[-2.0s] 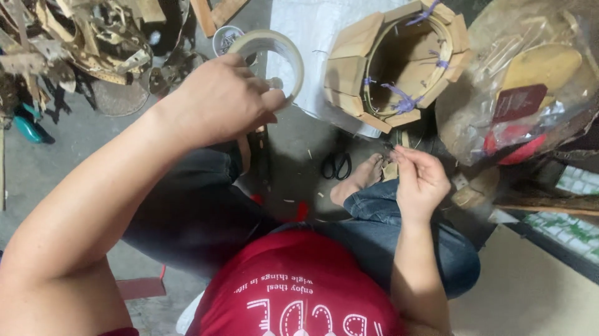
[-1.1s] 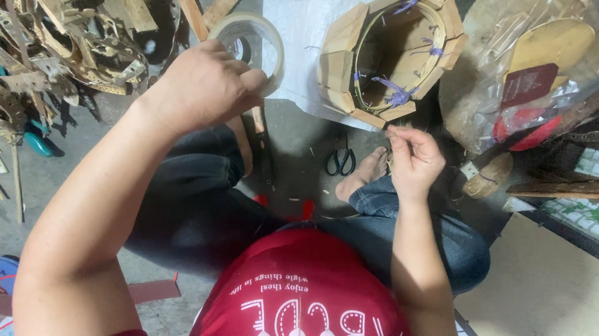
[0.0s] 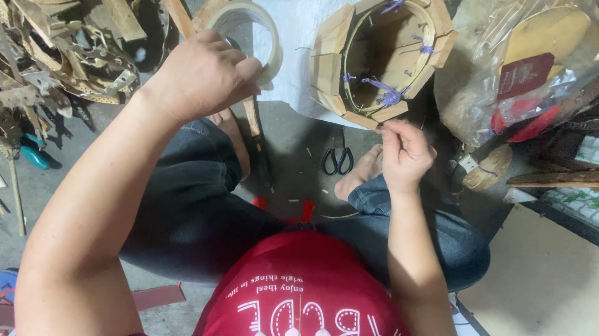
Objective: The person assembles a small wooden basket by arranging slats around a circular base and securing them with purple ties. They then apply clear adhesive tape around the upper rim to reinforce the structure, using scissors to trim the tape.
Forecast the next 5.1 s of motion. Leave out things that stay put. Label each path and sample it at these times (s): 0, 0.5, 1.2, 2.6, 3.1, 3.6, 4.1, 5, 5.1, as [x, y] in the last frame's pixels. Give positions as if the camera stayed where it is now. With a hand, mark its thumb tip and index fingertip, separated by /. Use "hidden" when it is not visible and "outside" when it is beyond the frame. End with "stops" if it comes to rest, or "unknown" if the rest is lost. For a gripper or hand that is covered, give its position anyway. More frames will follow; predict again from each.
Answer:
roll of clear tape: [243, 44] [246, 42] [251, 38] [261, 8] outside outside outside outside outside
wooden slat basket with purple ties: [384, 62] [386, 60] [386, 58] [370, 55] [369, 52] [370, 52] [370, 52] [365, 52] [365, 52]
left hand: [257, 87]/[236, 76] [259, 83]/[241, 73] [268, 84]/[243, 71] [264, 57]/[258, 37] [280, 44]/[270, 23] [300, 19]/[277, 19] [305, 3]/[298, 11] outside outside
right hand: [385, 126]/[388, 126] [387, 120]/[392, 110] [394, 110]/[392, 111] [317, 107]/[351, 72] [314, 104]/[344, 74] stops

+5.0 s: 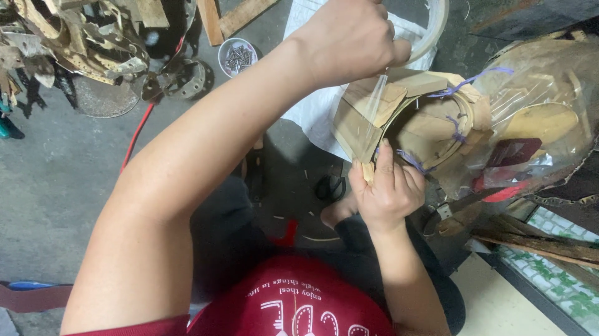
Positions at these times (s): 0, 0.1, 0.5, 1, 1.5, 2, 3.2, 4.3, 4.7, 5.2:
roll of clear tape: [410, 22] [409, 22] [422, 21] [429, 21] [434, 22] [442, 28] [466, 27] [467, 24] [462, 28] [443, 27]
wooden slat basket with purple ties: [415, 125] [414, 125] [416, 123] [419, 124] [419, 125] [416, 127] [413, 137] [426, 139] [426, 139] [415, 137]
left hand: [370, 44]/[372, 50] [366, 43]/[372, 49] [375, 43]/[380, 57] [399, 48]/[392, 64] [385, 44]/[391, 52] [401, 43]/[407, 41] [433, 39]/[414, 47] [437, 37]/[411, 53] [444, 58]/[458, 45] [408, 112]/[387, 91]
right hand: [355, 161]/[386, 142] [356, 161]/[387, 142] [355, 161]/[387, 141] [354, 161]/[388, 141] [355, 161]/[387, 142] [353, 163]/[386, 146] [351, 164]/[380, 147] [526, 36]/outside [465, 29]/outside [467, 20]/outside

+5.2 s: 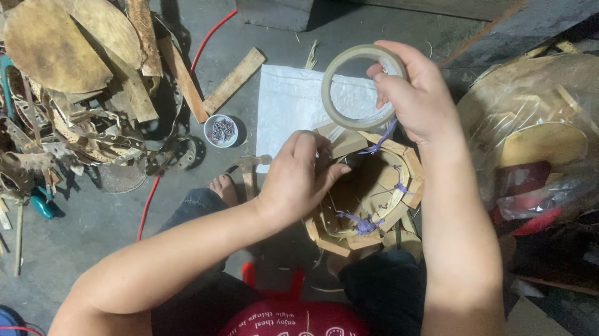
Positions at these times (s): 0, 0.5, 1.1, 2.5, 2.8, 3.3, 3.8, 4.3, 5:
roll of clear tape: [364, 88] [360, 86] [364, 82] [412, 89] [410, 91] [414, 95] [441, 98] [445, 105] [444, 107]
left hand: [345, 168]/[319, 153] [329, 153]/[323, 155] [334, 152]/[327, 147] [327, 153]/[338, 136] [331, 159]/[344, 132] [354, 151]/[365, 130] [354, 152]/[367, 132] [358, 150]/[374, 138] [358, 152]/[371, 144]
right hand: [380, 80]/[377, 44] [379, 75]/[373, 44] [382, 71]/[379, 42] [429, 72]/[426, 59] [425, 75]/[421, 61] [425, 76]/[410, 56] [446, 76]/[427, 58] [446, 85]/[430, 65] [442, 89]/[421, 72]

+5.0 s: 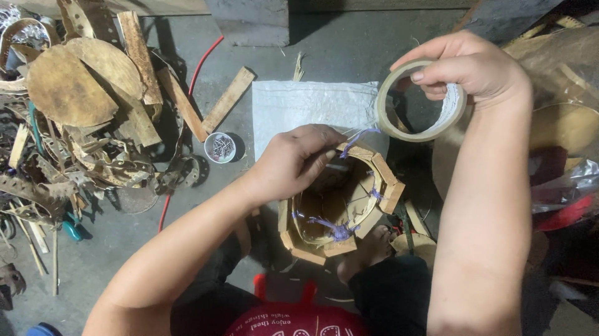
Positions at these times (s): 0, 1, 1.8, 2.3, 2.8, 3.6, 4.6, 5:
roll of clear tape: [420, 100] [441, 130] [459, 182] [454, 183] [447, 198] [426, 231] [406, 250] [392, 249]
left hand: [329, 152]/[341, 143] [346, 148]/[363, 138] [366, 165]/[370, 157] [358, 162]/[383, 161] [365, 160]/[400, 165] [364, 161]/[389, 168] [367, 166]/[389, 170] [364, 167]/[390, 172]
right hand: [415, 81]/[393, 68] [441, 110]/[418, 98] [447, 165]/[423, 160] [448, 160]/[418, 157] [441, 173]/[410, 171] [429, 214]/[398, 186] [416, 241]/[403, 208] [405, 232]/[383, 196]

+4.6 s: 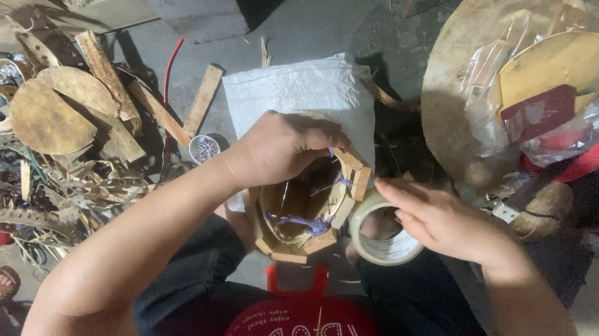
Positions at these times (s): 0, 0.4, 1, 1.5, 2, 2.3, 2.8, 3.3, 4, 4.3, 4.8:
roll of clear tape: [387, 228] [374, 229] [370, 230] [377, 228] [385, 225] [385, 223] hidden hidden [394, 202] [391, 201] [370, 153]
wooden slat basket with purple ties: [305, 194] [303, 193] [292, 202] [302, 200] [314, 198] [313, 198] [311, 197] [313, 195] [294, 197] [300, 193] [295, 208]
left hand: [326, 147]/[347, 148] [326, 148]/[353, 149] [344, 181]/[349, 182] [343, 189]/[350, 174] [362, 177]/[359, 167] [365, 176]/[359, 165] [353, 194]/[362, 165] [354, 181]/[367, 161] [330, 163]/[337, 161] [325, 155]/[342, 149] [300, 164]/[303, 154]
right hand: [399, 217]/[378, 184] [386, 209]/[356, 175] [385, 221]/[363, 186] [365, 237]/[372, 197] [362, 194]/[389, 189] [363, 197]/[384, 189] [355, 192]/[382, 189] [362, 193]/[380, 176] [395, 183]/[377, 162] [401, 188]/[384, 165] [380, 144]/[369, 121]

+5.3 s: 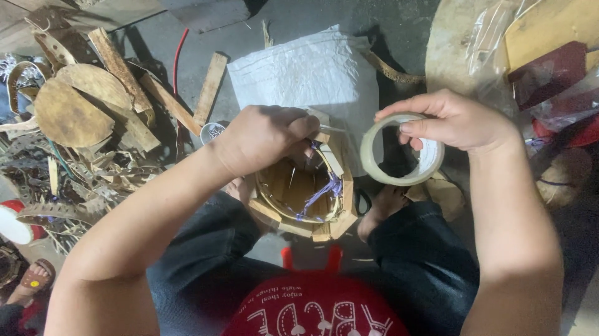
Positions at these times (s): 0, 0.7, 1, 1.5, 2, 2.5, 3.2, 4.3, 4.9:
roll of clear tape: [402, 149] [391, 179] [390, 187] [388, 194] [383, 199] [387, 199] [397, 196] [384, 200] [391, 197]
wooden slat basket with purple ties: [303, 179] [299, 182] [298, 180] [304, 185] [300, 189] [307, 190] [316, 186] [308, 185] [310, 186]
left hand: [311, 141]/[311, 126] [308, 149]/[333, 136] [315, 147]/[340, 140] [323, 148]/[344, 145] [323, 159]/[343, 156] [335, 151]/[347, 149] [335, 149]/[347, 142] [306, 149]/[311, 128] [322, 144]/[318, 129]
right hand: [404, 130]/[378, 118] [392, 167]/[368, 153] [346, 192]/[362, 165] [337, 175]/[359, 167] [333, 175]/[358, 170] [344, 169]/[366, 166] [355, 168]/[374, 164] [340, 172]/[345, 133] [344, 169]/[344, 133]

